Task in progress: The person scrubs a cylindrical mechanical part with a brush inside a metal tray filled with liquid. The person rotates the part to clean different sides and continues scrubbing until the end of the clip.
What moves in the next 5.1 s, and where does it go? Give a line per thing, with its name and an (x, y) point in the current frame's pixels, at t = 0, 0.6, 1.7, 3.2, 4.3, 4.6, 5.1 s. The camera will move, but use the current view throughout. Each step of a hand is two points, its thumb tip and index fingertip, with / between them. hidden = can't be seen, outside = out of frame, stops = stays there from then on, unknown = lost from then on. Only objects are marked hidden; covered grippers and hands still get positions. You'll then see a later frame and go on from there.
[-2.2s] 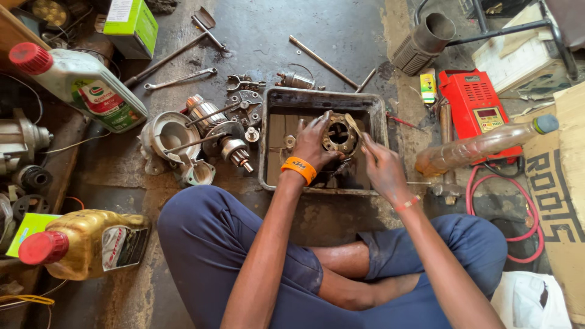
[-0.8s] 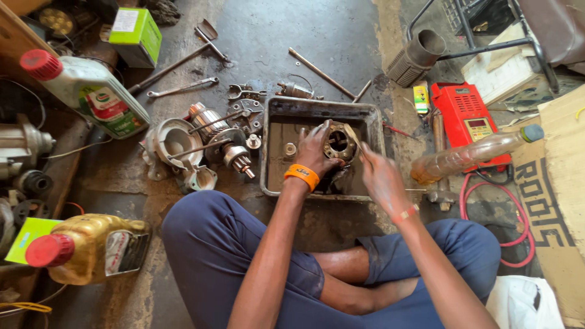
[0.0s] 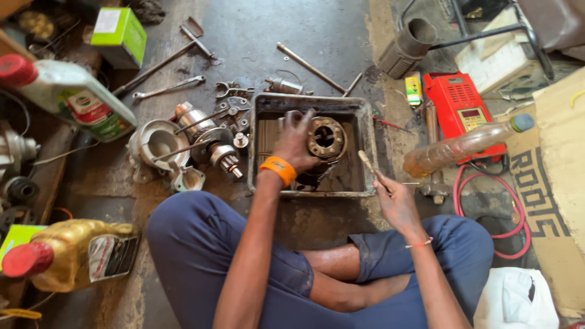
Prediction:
small scrubbing brush: (372, 169) (364, 174) (357, 174) (351, 154) (349, 137) (353, 152) (354, 154)
left hand: (318, 165)/(311, 110) (326, 166)/(312, 110) (334, 167)/(309, 116) (340, 153)/(312, 112) stops
right hand: (374, 185)/(374, 176) (369, 188)/(367, 176) (365, 184)/(362, 178) (357, 169)/(356, 154) (353, 149)/(355, 135) (358, 166)/(359, 151) (359, 175)/(359, 162)

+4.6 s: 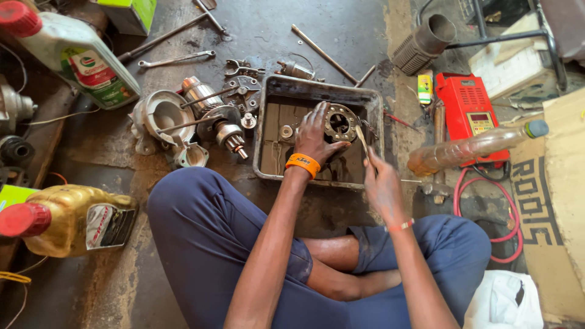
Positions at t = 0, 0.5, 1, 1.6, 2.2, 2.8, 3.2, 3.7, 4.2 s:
small scrubbing brush: (365, 145) (365, 148) (360, 145) (351, 146) (358, 145) (364, 147) (362, 146) (342, 154) (356, 151)
left hand: (348, 145)/(324, 101) (349, 144)/(323, 101) (348, 146)/(325, 102) (349, 147)/(325, 102) (355, 144)/(320, 109) (353, 154)/(332, 102) (351, 155)/(325, 107) (355, 148)/(325, 106) (362, 144)/(324, 108)
right hand: (368, 160)/(371, 145) (368, 169)/(369, 156) (362, 165)/(363, 150) (361, 162)/(358, 151) (362, 164)/(364, 150) (366, 163)/(369, 151) (365, 162)/(366, 147) (350, 169)/(350, 155) (366, 164)/(365, 152)

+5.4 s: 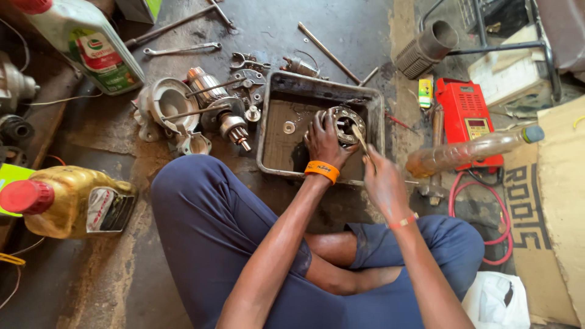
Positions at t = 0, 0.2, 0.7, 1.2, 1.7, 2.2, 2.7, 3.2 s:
small scrubbing brush: (363, 143) (360, 147) (370, 148) (377, 161) (362, 171) (367, 158) (357, 154) (371, 141)
left hand: (360, 146)/(329, 109) (358, 146)/(330, 106) (362, 146)/(328, 109) (363, 148)/(334, 106) (341, 160)/(369, 124) (350, 157)/(346, 103) (352, 153)/(339, 101) (354, 154)/(341, 103)
right hand: (366, 158)/(369, 146) (368, 166)/(370, 154) (373, 160)/(375, 147) (377, 182)/(375, 171) (364, 184)/(359, 174) (373, 171)/(368, 166) (362, 163)/(359, 160) (384, 164)/(380, 146)

